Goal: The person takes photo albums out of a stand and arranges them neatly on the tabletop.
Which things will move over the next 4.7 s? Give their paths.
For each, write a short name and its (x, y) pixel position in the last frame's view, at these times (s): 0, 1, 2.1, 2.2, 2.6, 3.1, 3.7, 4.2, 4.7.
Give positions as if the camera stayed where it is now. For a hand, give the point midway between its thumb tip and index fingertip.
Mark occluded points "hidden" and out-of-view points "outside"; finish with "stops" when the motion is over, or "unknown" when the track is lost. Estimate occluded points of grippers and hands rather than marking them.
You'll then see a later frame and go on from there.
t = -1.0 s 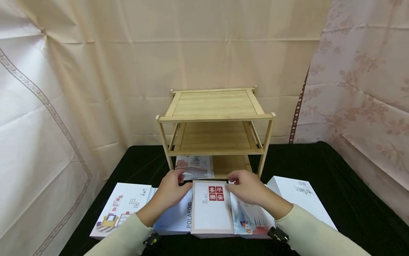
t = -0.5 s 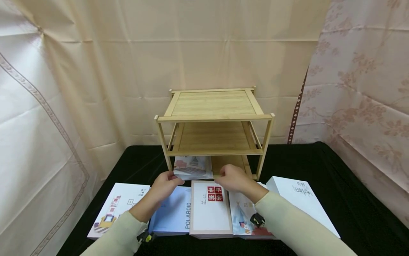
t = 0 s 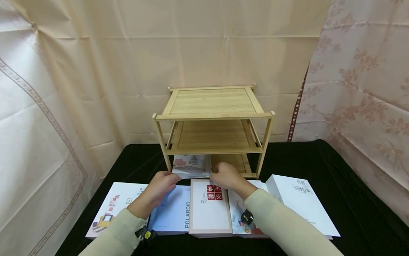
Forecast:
stack of white albums with pink armchair cover: (192, 165) (197, 165) (198, 170) (199, 171) (203, 176) (211, 185) (227, 193) (250, 195) (278, 197)
left hand: (180, 175) (181, 170) (181, 178) (181, 178) (185, 183) (193, 195) (208, 207) (228, 210) (260, 212)
right hand: (214, 172) (215, 163) (215, 175) (216, 175) (221, 181) (231, 190) (248, 201) (274, 204) (307, 207)

